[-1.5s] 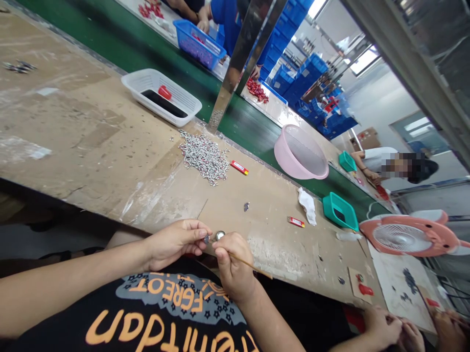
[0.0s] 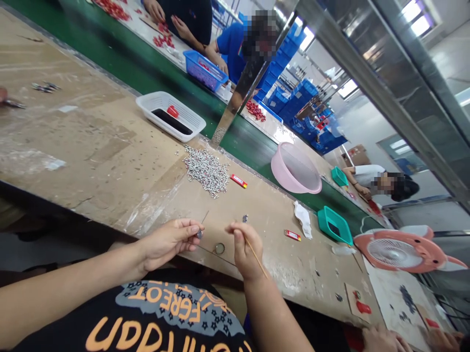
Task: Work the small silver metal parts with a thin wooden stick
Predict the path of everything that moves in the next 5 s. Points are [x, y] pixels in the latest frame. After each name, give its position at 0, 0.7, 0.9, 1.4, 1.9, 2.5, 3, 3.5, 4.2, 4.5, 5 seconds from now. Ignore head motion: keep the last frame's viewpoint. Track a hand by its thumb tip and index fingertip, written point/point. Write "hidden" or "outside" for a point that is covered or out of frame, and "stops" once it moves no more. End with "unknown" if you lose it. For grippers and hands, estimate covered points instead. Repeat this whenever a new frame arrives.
thin wooden stick: [253, 252] [224, 209] [224, 211] [222, 215] [224, 226] [222, 233] [222, 236] [219, 240] [215, 259] [229, 256] [252, 239]
small dark gray metal piece: [200, 234] [191, 211] [190, 212] [190, 211] [191, 212] [193, 217] [195, 222] [192, 225] [187, 228] [179, 233] [142, 180]
tiny silver metal part: hidden hidden hidden hidden [196, 214] [195, 218] [197, 222] [193, 225] [188, 228] [180, 233] [142, 180]
left hand: [202, 229]/[202, 229] [193, 210]/[194, 211] [193, 210]/[194, 211] [191, 210]/[192, 211] [193, 211]/[194, 210] [195, 216]/[197, 216] [197, 223]/[201, 223] [194, 221]/[195, 214] [189, 227]/[190, 218] [182, 225]/[184, 213] [146, 179]/[144, 177]
right hand: [233, 234]/[227, 228] [219, 198]/[217, 198] [219, 200]/[218, 201] [216, 204]/[216, 204] [200, 218]/[204, 219] [198, 222]/[202, 224] [197, 226]/[201, 228] [193, 230]/[198, 230] [192, 239]/[196, 236] [211, 238]/[214, 234] [251, 227]/[248, 224]

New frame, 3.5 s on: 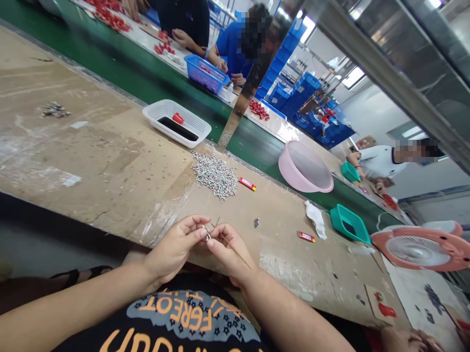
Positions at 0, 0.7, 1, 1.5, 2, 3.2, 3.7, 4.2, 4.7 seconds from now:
thin wooden stick: [235, 249] [233, 269] [246, 266] [265, 243] [259, 239] [256, 260] [270, 283] [260, 282] [259, 284]
small dark gray metal piece: [207, 236] [203, 238] [195, 242] [153, 190] stops
small dark gray metal piece: [256, 224] [256, 224] [256, 224] [256, 224] hidden [214, 253] [218, 257] stops
tiny silver metal part: [209, 236] [203, 238] [196, 242] [153, 190] stops
left hand: [209, 230]/[209, 223] [205, 238]/[204, 227] [198, 235]/[198, 223] [158, 189]/[155, 186] [197, 210]/[197, 204] [221, 253]/[221, 255] [226, 255]/[225, 258] stops
right hand: [209, 240]/[212, 239] [208, 249]/[211, 246] [226, 247]/[229, 243] [264, 231]/[260, 227] [259, 226]/[255, 227] [241, 257]/[237, 260] [249, 272]/[242, 273] [238, 272]/[232, 275] [237, 274]/[230, 276]

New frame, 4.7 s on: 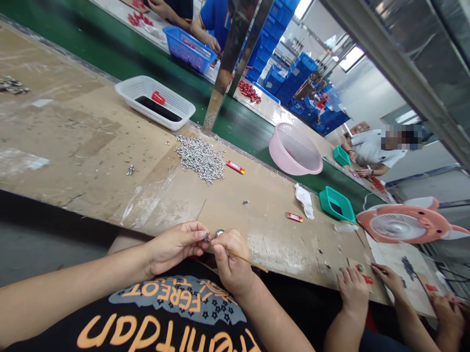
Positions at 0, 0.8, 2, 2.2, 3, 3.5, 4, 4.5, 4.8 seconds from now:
thin wooden stick: [239, 256] [239, 256] [231, 214] [219, 198] [215, 203] [226, 215] [220, 232] [218, 235] [219, 239]
small dark gray metal piece: [206, 238] [205, 238] [195, 222] [190, 216] [186, 212] [185, 210] [189, 217] stops
left hand: [208, 234]/[207, 238] [207, 234]/[206, 238] [196, 218]/[195, 220] [190, 212]/[191, 213] [186, 208]/[186, 210] [186, 209]/[186, 209] [190, 215]/[188, 215] [193, 217]/[193, 216] [195, 218]/[195, 218]
right hand: [218, 248]/[211, 251] [218, 247]/[211, 250] [224, 197]/[220, 195] [216, 187]/[214, 187] [211, 189]/[209, 190] [207, 204]/[206, 201] [200, 220]/[205, 220] stops

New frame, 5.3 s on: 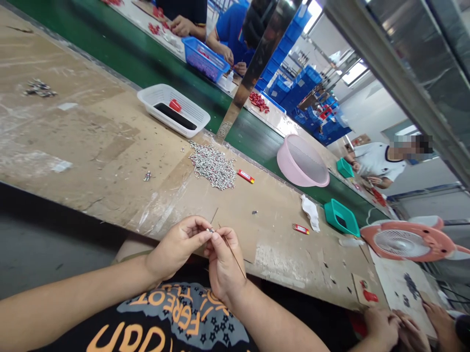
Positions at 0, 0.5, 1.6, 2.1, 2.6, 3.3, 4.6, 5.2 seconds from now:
thin wooden stick: [234, 254] [231, 257] [231, 262] [244, 265] [275, 232] [259, 224] [232, 279] [240, 287]
small dark gray metal piece: [211, 231] [208, 236] [206, 239] [193, 233] [137, 173] [138, 179] stops
small dark gray metal piece: [254, 211] [254, 211] [254, 211] [254, 211] [254, 211] hidden hidden [217, 266]
tiny silver metal part: [213, 231] [209, 237] [208, 240] [194, 235] [170, 211] [138, 179] stops
left hand: [213, 233]/[212, 229] [208, 231]/[207, 226] [207, 239]/[207, 232] [196, 229]/[199, 213] [144, 174]/[142, 171] [209, 221]/[210, 216] unknown
right hand: [217, 234]/[218, 237] [213, 238]/[213, 239] [212, 242]/[215, 242] [228, 242]/[228, 241] [276, 221]/[276, 217] [255, 214]/[251, 213] [225, 268]/[219, 257] [229, 269]/[219, 259]

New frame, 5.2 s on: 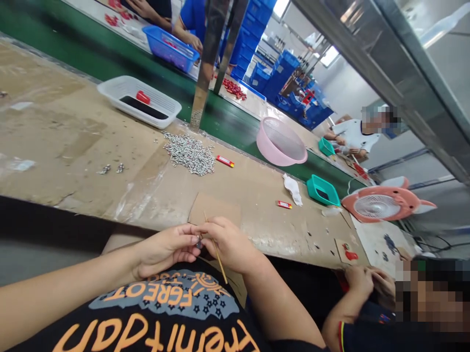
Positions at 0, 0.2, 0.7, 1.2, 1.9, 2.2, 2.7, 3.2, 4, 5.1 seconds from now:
thin wooden stick: [217, 252] [238, 228] [233, 226] [237, 242] [231, 242] [229, 243] [229, 240] [232, 235] [234, 227] [229, 240]
small dark gray metal piece: [199, 242] [191, 232] [196, 228] stops
left hand: [202, 239]/[203, 238] [195, 230]/[194, 231] [198, 226]/[197, 227] stops
right hand: [206, 239]/[197, 231] [219, 223]/[210, 221] [219, 222]/[218, 229] [216, 238]/[208, 240] [210, 237]/[203, 243] [207, 239]/[200, 243] [208, 236]/[201, 241] [217, 232]/[211, 237] [221, 224]/[219, 230] [209, 236]/[203, 240]

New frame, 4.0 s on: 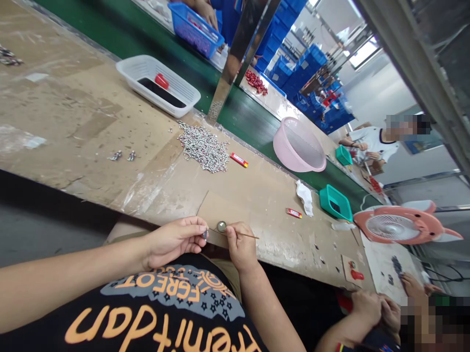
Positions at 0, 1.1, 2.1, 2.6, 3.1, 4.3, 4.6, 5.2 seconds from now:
thin wooden stick: [242, 233] [239, 251] [237, 250] [241, 199] [230, 180] [233, 177] [234, 174] [213, 231]
small dark gray metal piece: [205, 234] [205, 235] [203, 231] [193, 216] [193, 208] [192, 209] [192, 208] [195, 206]
left hand: [207, 229]/[205, 231] [206, 230]/[205, 232] [206, 228]/[203, 230] [194, 212]/[193, 212] [193, 203]/[192, 206] stops
right hand: [228, 228]/[226, 233] [218, 243]/[211, 247] [216, 243]/[209, 247] [234, 184]/[231, 181] [228, 168]/[223, 169] [230, 171]/[226, 171] [230, 167]/[228, 168] [203, 215]/[199, 212]

